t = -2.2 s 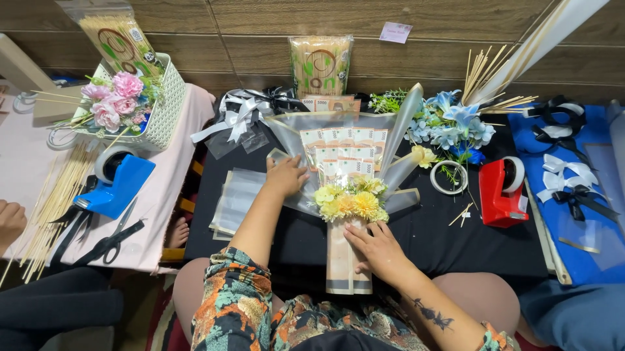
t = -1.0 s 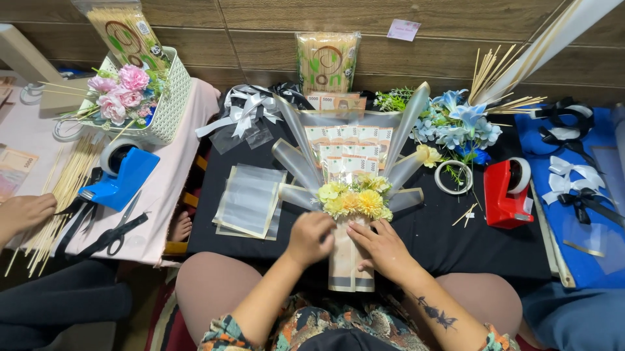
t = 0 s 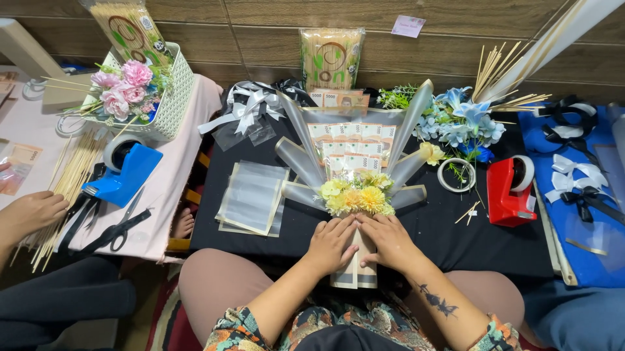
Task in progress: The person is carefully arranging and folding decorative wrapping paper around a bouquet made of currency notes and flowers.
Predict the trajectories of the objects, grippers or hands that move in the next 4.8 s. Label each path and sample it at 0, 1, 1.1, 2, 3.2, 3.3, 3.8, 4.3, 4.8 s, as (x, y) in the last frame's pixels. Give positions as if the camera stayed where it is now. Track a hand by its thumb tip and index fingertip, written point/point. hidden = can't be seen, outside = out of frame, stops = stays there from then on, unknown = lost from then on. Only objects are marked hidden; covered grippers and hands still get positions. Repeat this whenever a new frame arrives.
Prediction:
left hand: (359, 247)/(356, 223) (360, 250)/(353, 216) (360, 250)/(353, 216) (361, 250)/(355, 216) (343, 240)/(354, 216) (346, 247)/(352, 217) (349, 248)/(346, 219) (350, 248)/(350, 219) (354, 250)/(352, 219)
right hand: (362, 269)/(360, 229) (403, 182)/(383, 169) (411, 181)/(395, 164) (413, 175)/(394, 153) (358, 241)/(355, 226) (357, 242)/(354, 227) (357, 242)/(357, 231) (356, 243)/(358, 215) (357, 245)/(352, 216)

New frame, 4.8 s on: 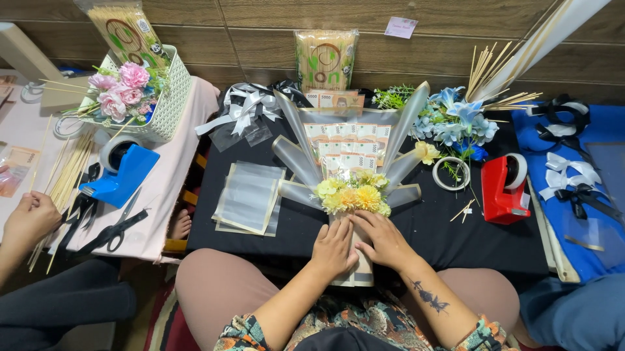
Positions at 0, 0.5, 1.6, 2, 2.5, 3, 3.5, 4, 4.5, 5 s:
right hand: (356, 246)/(351, 217) (357, 246)/(353, 216) (520, 192)/(520, 204) (525, 207)/(529, 218) (516, 213)/(517, 220) (511, 222)/(514, 233) (395, 223)/(393, 219) (350, 218)/(344, 193) (349, 218)/(342, 191) (347, 211)/(344, 193)

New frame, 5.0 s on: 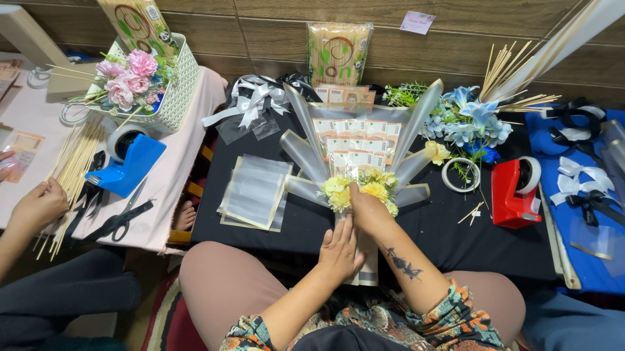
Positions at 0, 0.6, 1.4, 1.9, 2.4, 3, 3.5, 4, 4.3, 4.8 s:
money bouquet with yellow flowers: (358, 177) (359, 178) (359, 181) (360, 179) (356, 172) (356, 164) stops
left hand: (366, 253)/(355, 223) (369, 252)/(357, 221) (370, 254)/(353, 217) (330, 222)/(328, 219) (306, 186)/(319, 188) (316, 188)/(321, 179) (255, 150)/(260, 145) (242, 155)/(234, 144) (293, 161)/(296, 148) (252, 148)/(233, 134)
right hand: (354, 210)/(352, 192) (364, 213)/(370, 190) (371, 232)/(366, 219) (369, 236)/(382, 233) (357, 249)/(382, 221) (362, 237)/(367, 223) (360, 244)/(379, 213) stops

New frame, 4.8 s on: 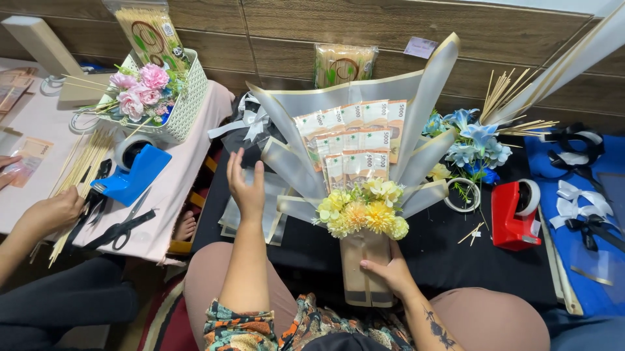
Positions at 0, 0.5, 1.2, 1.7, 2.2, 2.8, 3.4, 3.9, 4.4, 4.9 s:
translucent gold-edged wrapping sheet: (260, 209) (260, 209) (260, 209) (260, 209) (260, 209) (251, 218) (260, 191) (371, 240) (378, 241) (370, 241)
left hand: (261, 165)/(243, 151) (279, 174)/(264, 152) (361, 248)/(353, 229) (358, 250)/(344, 227) (351, 243)/(340, 231) (273, 220)/(249, 203) (262, 216)/(258, 177) (369, 254)/(375, 221) (353, 235)/(353, 215) (355, 230)/(349, 212)
right hand: (364, 264)/(381, 234) (365, 264)/(379, 236) (359, 261)/(383, 235) (373, 242)/(381, 235) (372, 242)/(380, 243) (375, 241)/(386, 241) (390, 248)/(394, 253) (387, 229)/(390, 227) (398, 232)/(397, 228) (374, 240)/(391, 217)

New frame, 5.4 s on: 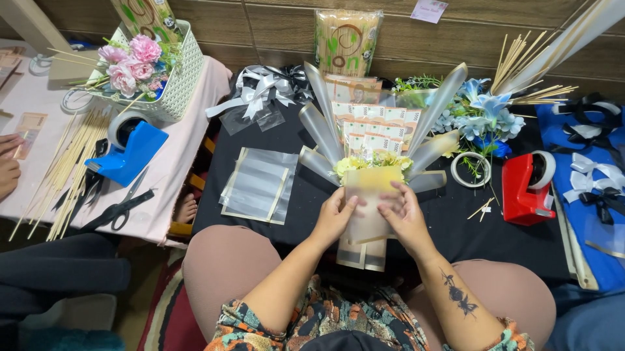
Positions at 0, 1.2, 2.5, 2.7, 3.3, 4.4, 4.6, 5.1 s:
translucent gold-edged wrapping sheet: (373, 205) (296, 203) stops
translucent gold-edged wrapping sheet: (257, 184) (240, 161) (371, 212) (369, 218) (367, 228) (363, 224) (361, 222) (333, 205)
left hand: (361, 199)/(361, 191) (238, 179)/(228, 153) (360, 205)/(355, 203) (367, 208)/(361, 202) (373, 214)/(369, 200) (360, 205)/(357, 188) (357, 204)/(354, 183) (330, 191)/(320, 167)
right hand: (378, 205)/(392, 183) (386, 203)/(395, 185) (390, 202)/(390, 201) (382, 207)/(383, 198) (377, 212)/(383, 201) (373, 219)/(377, 200) (368, 233)/(373, 203) (491, 197)/(495, 186)

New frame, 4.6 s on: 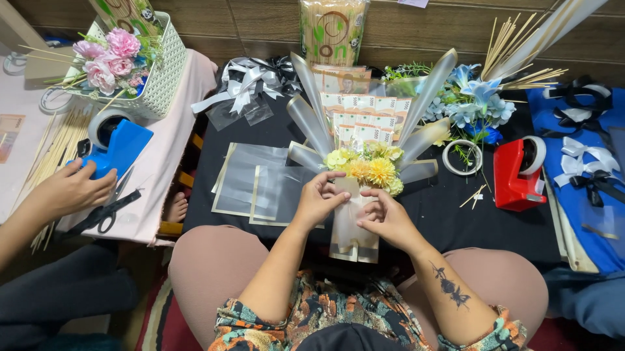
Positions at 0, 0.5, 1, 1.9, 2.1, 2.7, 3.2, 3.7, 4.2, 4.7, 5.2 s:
translucent gold-edged wrapping sheet: (352, 214) (322, 199) (326, 201) (323, 202) (324, 203) (330, 204) (344, 212) (348, 218) (352, 223) stops
left hand: (347, 197)/(342, 175) (319, 185)/(308, 161) (322, 186)/(309, 162) (319, 186)/(307, 162) (321, 187)/(309, 163) (328, 188)/(317, 164) (346, 196)/(334, 171) (352, 203)/(341, 183) (359, 210)/(349, 183) (360, 210)/(349, 181) (352, 201)/(339, 180)
right hand: (359, 225)/(363, 194) (478, 183)/(482, 172) (540, 192)/(540, 193) (536, 191)/(540, 204) (531, 200)/(534, 209) (518, 211)/(527, 219) (431, 187)/(428, 156) (361, 204)/(356, 178) (364, 202)/(359, 176) (365, 204)/(361, 177) (359, 201)/(375, 160)

